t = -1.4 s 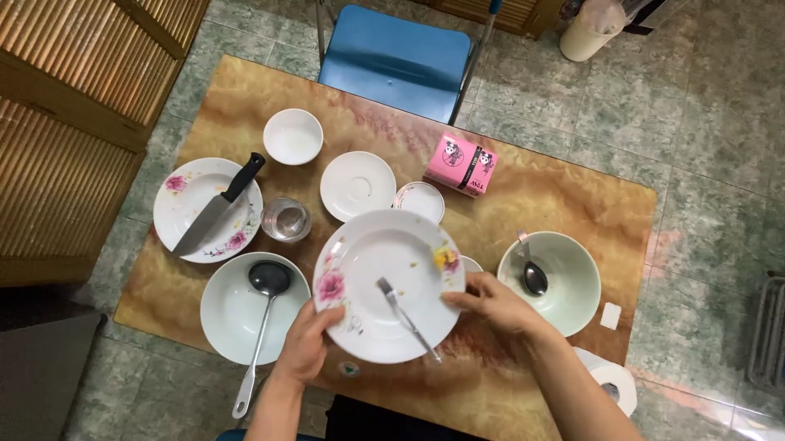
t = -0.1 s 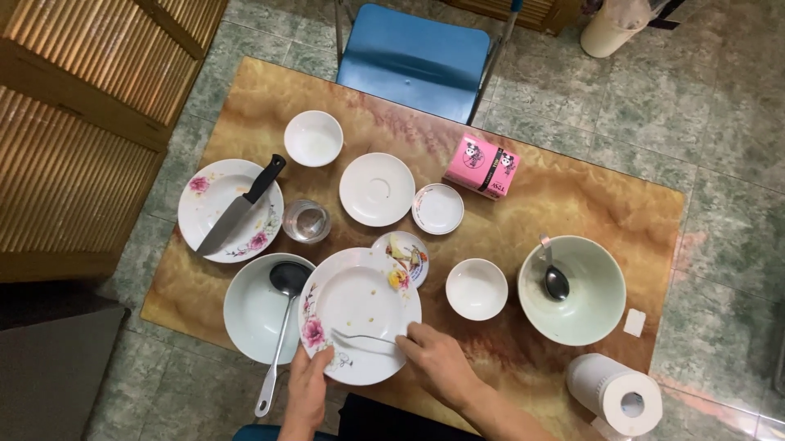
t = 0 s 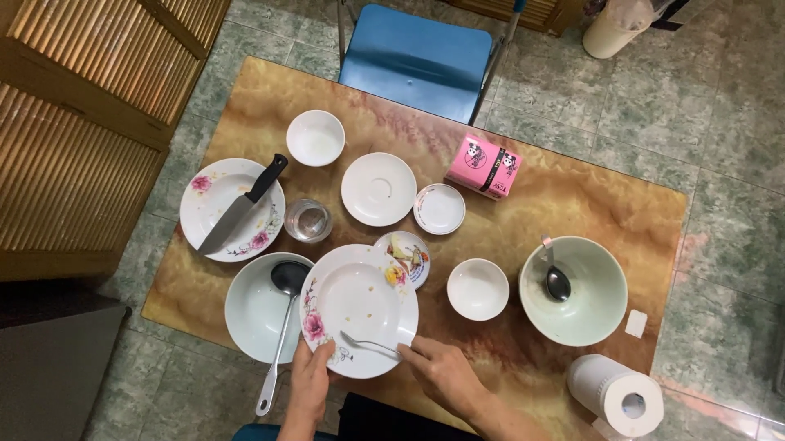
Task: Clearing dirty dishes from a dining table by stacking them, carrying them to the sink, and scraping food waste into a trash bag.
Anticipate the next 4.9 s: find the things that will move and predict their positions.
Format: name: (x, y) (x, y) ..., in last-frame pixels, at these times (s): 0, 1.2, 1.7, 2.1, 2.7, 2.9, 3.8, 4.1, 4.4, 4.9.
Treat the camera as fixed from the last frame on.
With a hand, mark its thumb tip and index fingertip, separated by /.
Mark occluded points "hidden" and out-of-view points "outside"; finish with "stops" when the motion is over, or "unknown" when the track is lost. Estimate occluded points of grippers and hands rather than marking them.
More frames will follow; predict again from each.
white floral plate: (358, 311) (361, 296) (360, 300) (360, 297) (359, 297) (360, 296) stops
metal fork: (373, 345) (394, 302) (400, 268) (404, 277) (409, 274) (404, 277) (400, 273) (403, 277) (411, 283) (418, 286)
left hand: (330, 342)/(319, 316) (332, 321)/(324, 291) (331, 323)/(323, 291) (331, 319)/(323, 287) (330, 319)/(322, 287) (329, 319)/(321, 287) (331, 318)/(323, 285) (331, 314)/(321, 282) stops
right hand: (412, 357)/(400, 347) (421, 321)/(416, 315) (413, 291)/(411, 294) (420, 304)/(419, 308) (420, 298)/(422, 306) (418, 303)/(415, 299) (416, 297)/(413, 292) (419, 302)/(417, 300) (426, 306)/(424, 303) (433, 304)/(434, 305)

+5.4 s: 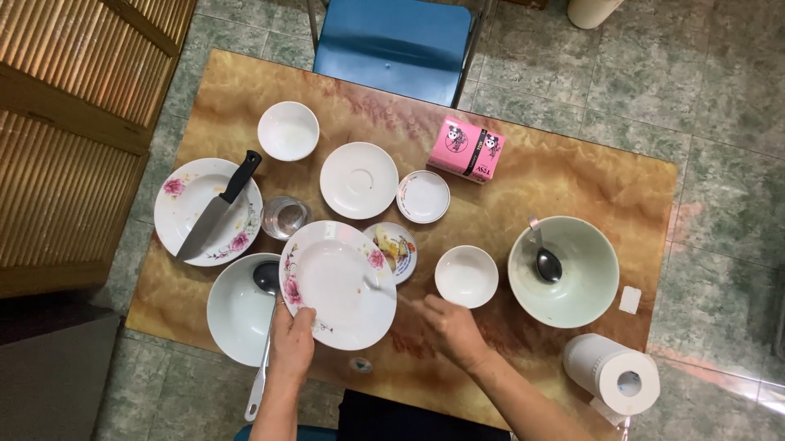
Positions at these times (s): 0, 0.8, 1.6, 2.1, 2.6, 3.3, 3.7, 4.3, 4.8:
white floral plate: (337, 285) (337, 284) (337, 286) (332, 287) (331, 290) (331, 288) (327, 288) (324, 288) (321, 286)
metal fork: (392, 294) (388, 298) (397, 293) (409, 278) (399, 270) (389, 292) (406, 283) (391, 292) (405, 287)
left hand: (306, 308)/(297, 274) (304, 309)/(294, 275) (306, 310)/(294, 276) (302, 313)/(292, 278) (298, 315)/(289, 280) (299, 315)/(288, 280) (295, 316)/(281, 282) (293, 316)/(281, 281) (291, 315)/(276, 278)
right hand: (429, 311)/(412, 304) (415, 314)/(407, 305) (420, 312)/(414, 308) (427, 299)/(424, 297) (413, 287)/(412, 287) (411, 306)/(409, 306) (424, 300)/(424, 302) (413, 308)/(414, 311) (424, 304)/(422, 305)

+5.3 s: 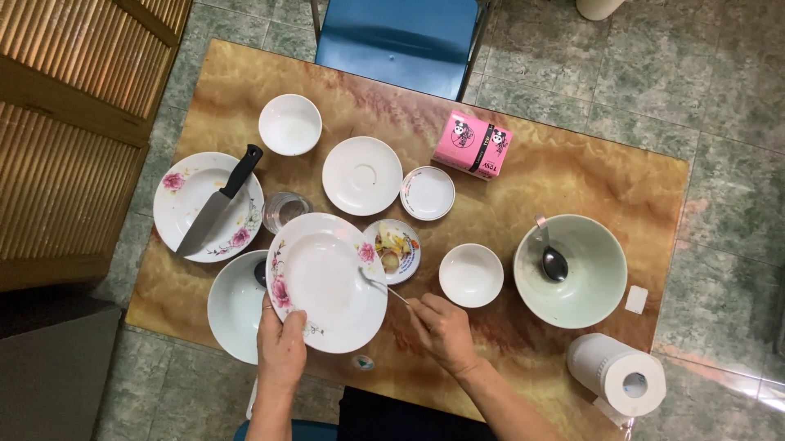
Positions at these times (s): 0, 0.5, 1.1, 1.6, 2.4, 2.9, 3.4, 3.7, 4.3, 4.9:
white floral plate: (326, 283) (323, 281) (320, 280) (225, 306) (77, 267) (53, 255) (172, 216) (212, 210) (207, 206) (220, 206)
metal fork: (388, 289) (397, 282) (408, 285) (406, 245) (220, 148) (259, 150) hidden hidden hidden hidden
black-handled kitchen knife: (220, 200) (220, 200) (220, 200) (220, 200) (205, 206) (243, 209) (254, 134) (344, 183) (355, 225) (497, 287)
left hand: (297, 312)/(281, 275) (293, 310)/(277, 274) (285, 314)/(266, 274) (191, 366)/(190, 341) outside/(2, 291) outside (107, 239)/(111, 228) (159, 227)/(153, 222) (162, 231)/(155, 215) (311, 231)/(320, 213)
right hand: (411, 306)/(408, 307) (421, 302)/(418, 302) (422, 299)/(420, 301) (436, 271)/(431, 283) (170, 173)/(180, 172) (227, 182)/(226, 183) (218, 156)/(222, 145) (298, 221)/(311, 211) (321, 268)/(328, 265) (464, 297)/(472, 311)

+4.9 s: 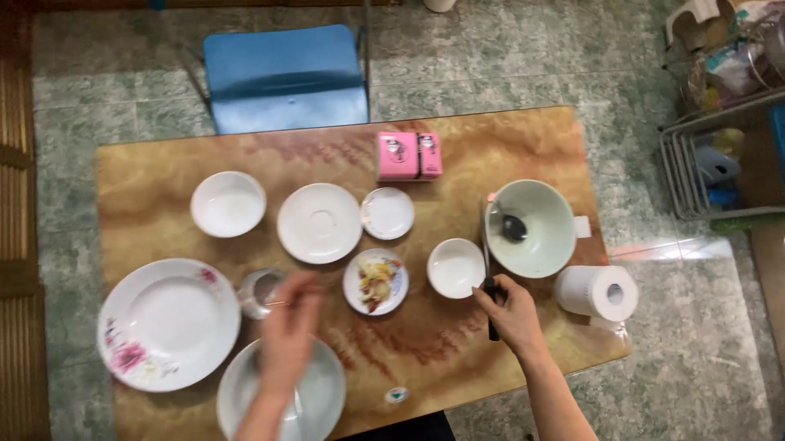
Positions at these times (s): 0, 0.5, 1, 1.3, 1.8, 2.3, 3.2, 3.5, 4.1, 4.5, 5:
black-handled kitchen knife: (487, 267) (576, 246) (584, 247) (621, 232) (458, 228) (321, 285) (297, 308) (287, 310) (250, 349) (322, 329) (361, 316)
large pale green bowl: (530, 229) (530, 229) (531, 221) (565, 233) (295, 304) (95, 362) (46, 380) stops
metal serving spoon: (505, 220) (505, 220) (505, 220) (534, 220) (272, 278) (123, 347) (118, 346) (143, 338) (198, 348) (265, 340) (312, 334)
left hand: (314, 298)/(314, 277) (525, 283)/(498, 275) (528, 253)/(503, 244) (540, 271)/(525, 254) (280, 368)/(277, 358) (132, 399)/(129, 385) (98, 378)/(99, 379) (120, 348)/(123, 345) (232, 380)/(235, 375) (208, 422)/(192, 412) (245, 434)/(237, 415)
right hand: (473, 290)/(485, 299) (571, 261)/(584, 276) (585, 261)/(588, 264) (617, 253)/(618, 259) (445, 279)/(454, 283) (296, 342)/(304, 349) (260, 372)/(276, 370) (244, 375)/(260, 375) (219, 419)/(232, 409) (290, 399)/(301, 397) (329, 380)/(349, 387)

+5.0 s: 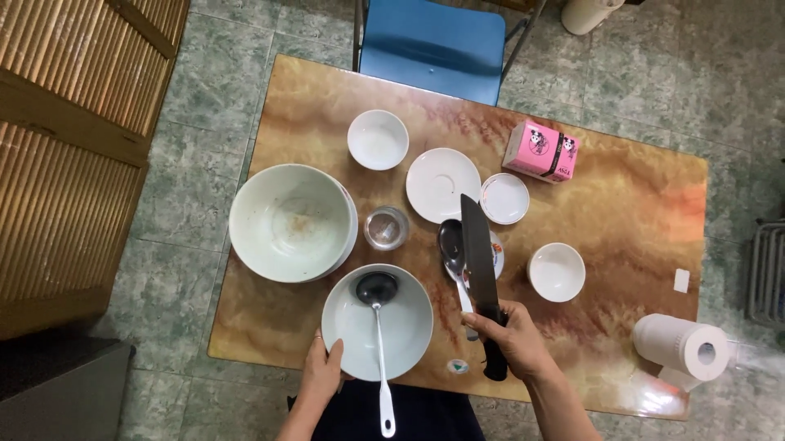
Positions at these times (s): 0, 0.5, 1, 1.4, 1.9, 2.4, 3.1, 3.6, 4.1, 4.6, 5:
black-handled kitchen knife: (481, 276) (509, 253) (432, 241) (373, 245) (324, 250) (362, 226) (324, 229) (268, 263) (273, 259) (274, 259) (266, 266)
metal serving spoon: (457, 269) (479, 240) (410, 231) (359, 238) (322, 244) (314, 245) (314, 250) stops
large pale blue bowl: (378, 322) (327, 277) (288, 222) stops
long metal ladle: (380, 345) (339, 311) (297, 246) (299, 246) (300, 256) stops
small white bowl: (557, 272) (557, 272) (557, 272) (557, 272) (557, 272) (557, 272) (557, 272) (557, 272) (557, 272) (558, 271) (537, 230)
left hand: (338, 341)/(327, 324) (282, 309)/(279, 294) (250, 255)/(251, 248) (252, 251)/(255, 248) (246, 241)/(203, 232) (305, 255)/(319, 253) (334, 257)/(334, 254) (270, 290)/(254, 268) (281, 289)/(252, 254) (269, 274)/(235, 246) (249, 271)/(211, 249)
right hand: (463, 315)/(477, 328) (483, 294)/(492, 312) (411, 283)/(429, 295) (362, 282)/(380, 297) (323, 281)/(331, 296) (349, 261)/(356, 270) (357, 266)/(354, 241) (300, 230)/(306, 225) (508, 252)/(509, 248) (557, 283)/(559, 285) (541, 236)/(539, 238)

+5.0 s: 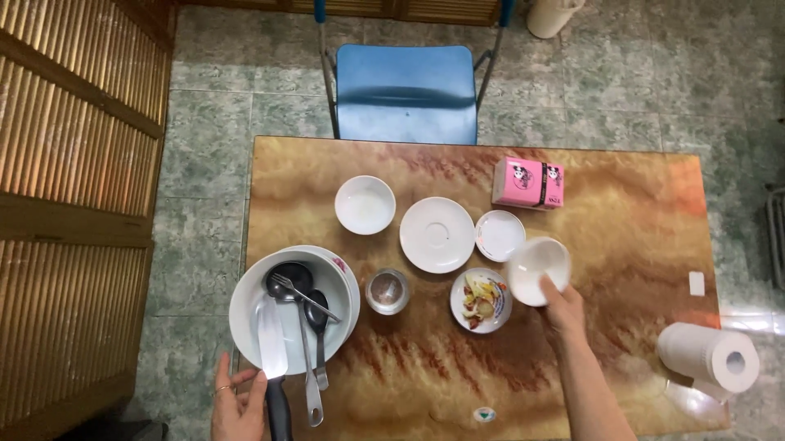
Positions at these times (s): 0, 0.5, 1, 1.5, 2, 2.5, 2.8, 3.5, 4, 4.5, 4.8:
black-handled kitchen knife: (275, 364) (275, 364) (275, 364) (275, 364) (272, 355) (269, 361) (273, 362) (264, 380) (264, 380) (266, 376) (270, 376)
metal serving spoon: (319, 331) (319, 331) (319, 331) (319, 331) (319, 331) (319, 331) (319, 331) (319, 331) (319, 331) (308, 366) (312, 366)
long metal ladle: (304, 337) (304, 337) (304, 337) (304, 337) (304, 337) (304, 337) (304, 337) (304, 337) (304, 337) (293, 370) (297, 369)
small white bowl: (537, 271) (377, 204) (368, 205) (354, 226) (311, 303) (308, 302) (300, 299) stops
small white bowl: (364, 205) (364, 205) (364, 205) (332, 233) hidden hidden hidden hidden hidden hidden hidden
left hand: (259, 373)/(219, 355) (248, 356)/(224, 335) (240, 337)/(232, 302) (250, 354)/(217, 346) (319, 381)/(287, 359) (284, 395)/(261, 370) (282, 392)/(259, 360) (246, 363)/(224, 348) (250, 329)/(236, 297) (254, 322)/(253, 306) (254, 325)/(250, 309)
right hand: (542, 278)/(541, 276) (391, 196)/(393, 204) (377, 192)/(380, 191) (364, 212)/(369, 213) (329, 276)/(334, 268) (333, 277)/(334, 260) (318, 273)/(321, 263) (315, 283)/(308, 254) (342, 311)/(344, 277) (329, 312)/(337, 276) (343, 319)/(346, 277)

